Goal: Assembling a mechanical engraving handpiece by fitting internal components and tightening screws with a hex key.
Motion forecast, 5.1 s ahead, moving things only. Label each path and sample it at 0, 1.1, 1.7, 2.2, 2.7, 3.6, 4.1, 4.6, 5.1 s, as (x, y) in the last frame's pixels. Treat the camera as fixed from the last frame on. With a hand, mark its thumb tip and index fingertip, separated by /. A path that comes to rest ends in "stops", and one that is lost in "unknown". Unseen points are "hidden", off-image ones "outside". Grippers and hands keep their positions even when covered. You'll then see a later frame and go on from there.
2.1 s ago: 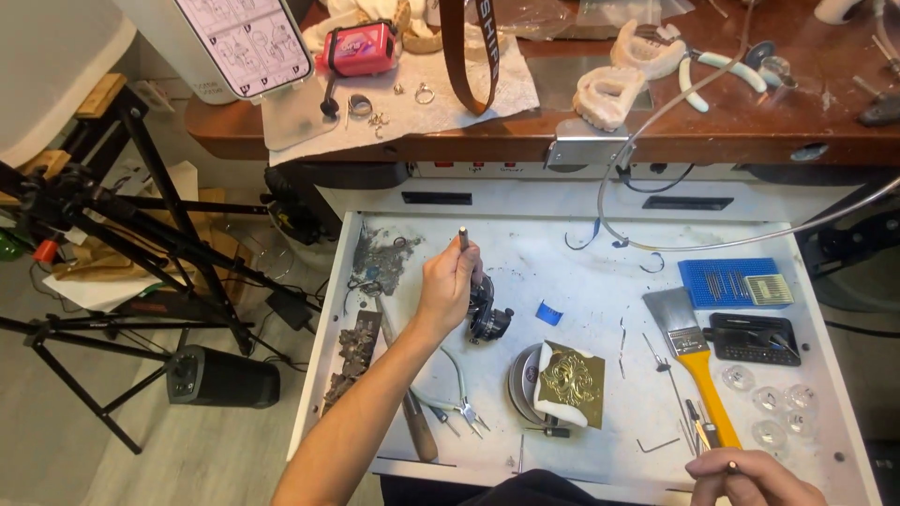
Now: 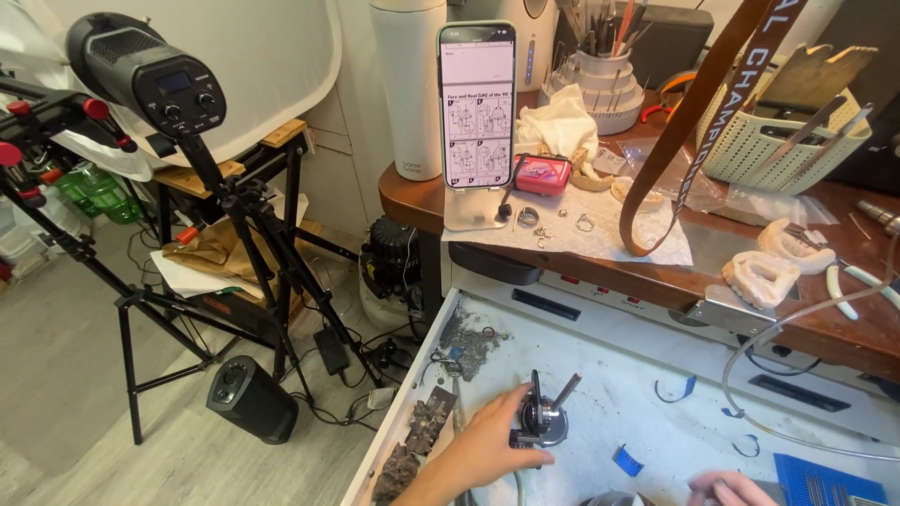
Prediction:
black and chrome graver sharpening fixture: (540, 415) (545, 414) (535, 409) (564, 410) (573, 432) (571, 417) (568, 417) (584, 399) (586, 397)
left hand: (554, 456)/(529, 381) (525, 445)/(535, 385) (513, 411)/(499, 373) (545, 408)/(556, 371) (566, 455)/(566, 399) (539, 429)/(554, 403) (538, 426)/(551, 407) (555, 416)/(563, 395) (604, 427)/(590, 382)
right hand: (703, 475)/(676, 472) (598, 409)/(591, 439) (592, 408)/(590, 391) (608, 411)/(608, 424) (592, 417)/(601, 441) (589, 423)/(604, 410) (588, 420)/(598, 400) (610, 399)/(614, 375) (611, 390)/(605, 371)

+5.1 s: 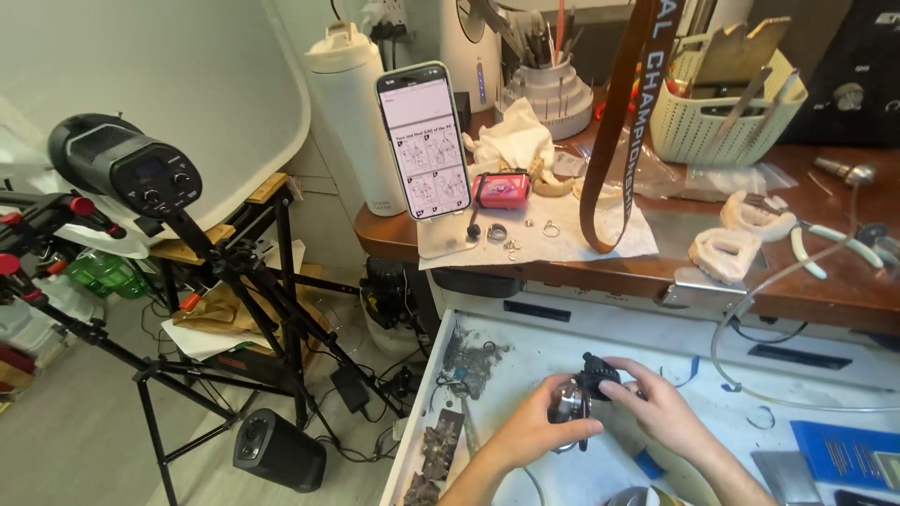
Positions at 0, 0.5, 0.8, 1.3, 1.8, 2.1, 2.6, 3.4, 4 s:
left hand: (595, 422)/(582, 378) (597, 434)/(597, 418) (601, 432)/(595, 415) (598, 432)/(587, 413) (557, 387)/(582, 407) (565, 386)/(584, 410) (577, 400)/(574, 418) (577, 393)/(575, 415) (580, 388)/(581, 411)
right hand: (604, 382)/(599, 364) (603, 384)/(599, 367) (603, 387)/(601, 368) (612, 379)/(612, 357) (576, 373)/(593, 375) (569, 369)/(595, 393) (567, 370)/(593, 391) (596, 340)/(616, 360) (591, 367)/(600, 361)

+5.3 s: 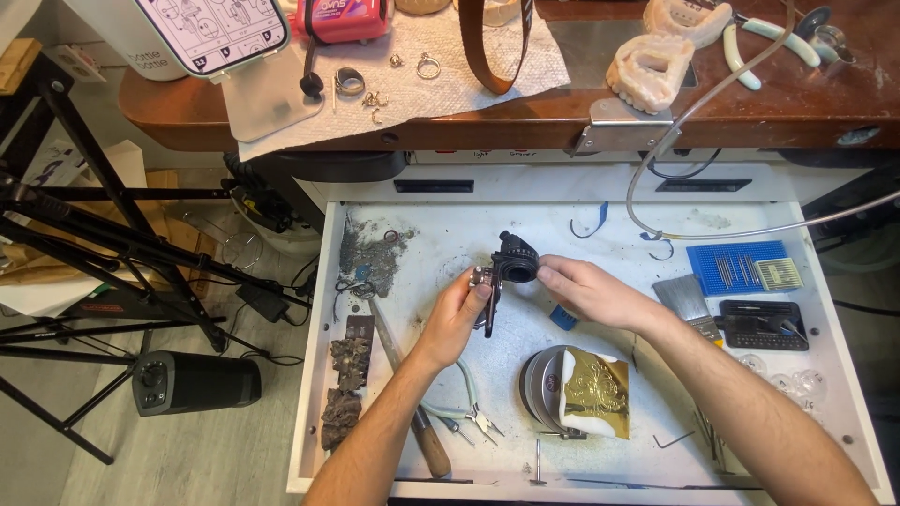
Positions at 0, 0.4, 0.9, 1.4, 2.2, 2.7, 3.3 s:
left hand: (492, 275)/(499, 294) (508, 303)/(500, 291) (508, 318)/(493, 287) (505, 321)/(492, 281) (492, 304)/(482, 260) (490, 304)/(479, 259) (491, 307)/(475, 255)
right hand: (541, 267)/(535, 287) (527, 242)/(511, 282) (529, 244)/(525, 275) (528, 248)/(515, 265) (538, 293)/(519, 242) (542, 295)/(523, 241) (543, 277)/(531, 256)

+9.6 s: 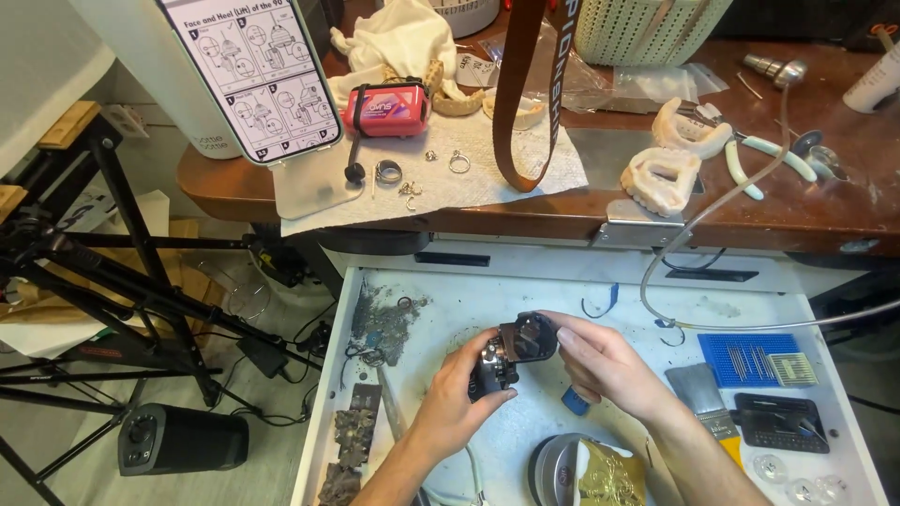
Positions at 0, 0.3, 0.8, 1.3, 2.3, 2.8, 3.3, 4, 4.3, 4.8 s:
black and chrome graver sharpening fixture: (509, 354) (514, 358) (521, 357) (527, 362) (519, 357) (529, 346) stops
left hand: (513, 394)/(496, 333) (502, 390)/(497, 336) (501, 388)/(498, 337) (497, 384)/(492, 337) (503, 380)/(492, 333) (502, 373)/(501, 325) (501, 381)/(500, 322) (493, 373)/(500, 323) stops
right hand: (561, 336)/(528, 316) (564, 353)/(536, 323) (556, 386)/(543, 329) (563, 390)/(548, 328) (562, 384)/(551, 325) (559, 363)/(554, 308) (568, 361)/(562, 309) (564, 350)/(560, 304) (565, 361)/(560, 310) (578, 349)/(564, 313)

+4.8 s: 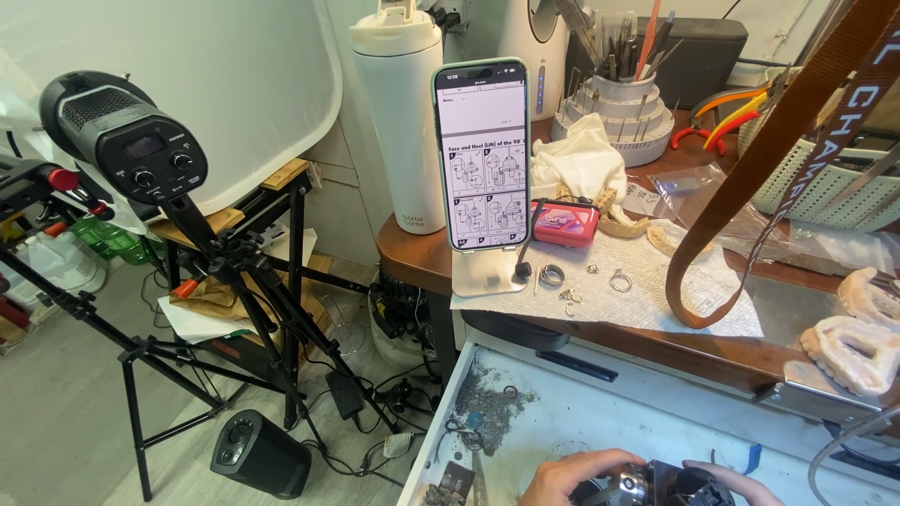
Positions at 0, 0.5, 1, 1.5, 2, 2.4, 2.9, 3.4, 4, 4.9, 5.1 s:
right hand: outside/(680, 457) outside/(682, 456) outside/(689, 463) outside/(704, 467) (710, 492)/(682, 449) (707, 488)/(677, 451) (707, 485)/(678, 460) (708, 478)/(678, 479) (705, 472)/(684, 500) (694, 477)/outside (690, 472)/(694, 503)

